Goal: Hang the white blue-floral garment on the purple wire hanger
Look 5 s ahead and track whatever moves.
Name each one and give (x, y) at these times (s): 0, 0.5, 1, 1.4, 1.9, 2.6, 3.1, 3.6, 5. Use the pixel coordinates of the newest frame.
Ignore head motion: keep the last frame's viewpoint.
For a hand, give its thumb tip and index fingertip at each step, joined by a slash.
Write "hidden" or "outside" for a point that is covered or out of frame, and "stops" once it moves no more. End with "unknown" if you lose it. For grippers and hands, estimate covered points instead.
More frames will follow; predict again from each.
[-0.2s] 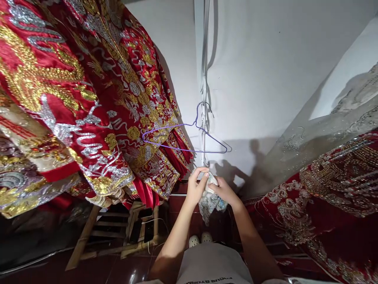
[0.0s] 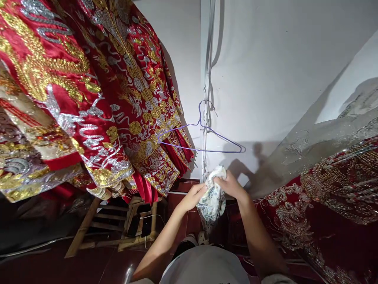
white blue-floral garment: (213, 198) (207, 190) (198, 174) (209, 170) (210, 175) (213, 165) (208, 196) (193, 193) (191, 170)
purple wire hanger: (201, 134) (201, 134) (206, 139) (205, 136) (199, 135) (197, 127) (197, 154) (219, 148) (206, 132)
left hand: (207, 187)/(210, 193) (184, 184)/(180, 191) (177, 139)/(181, 137) (179, 140)/(183, 141) (182, 132)/(183, 130) (182, 132)/(184, 132) (196, 153)/(202, 151) (191, 147)/(203, 147) (180, 184)/(169, 180)
right hand: (214, 179)/(216, 182) (216, 154)/(216, 158) (219, 160)/(219, 163) (245, 155)/(252, 140) unknown

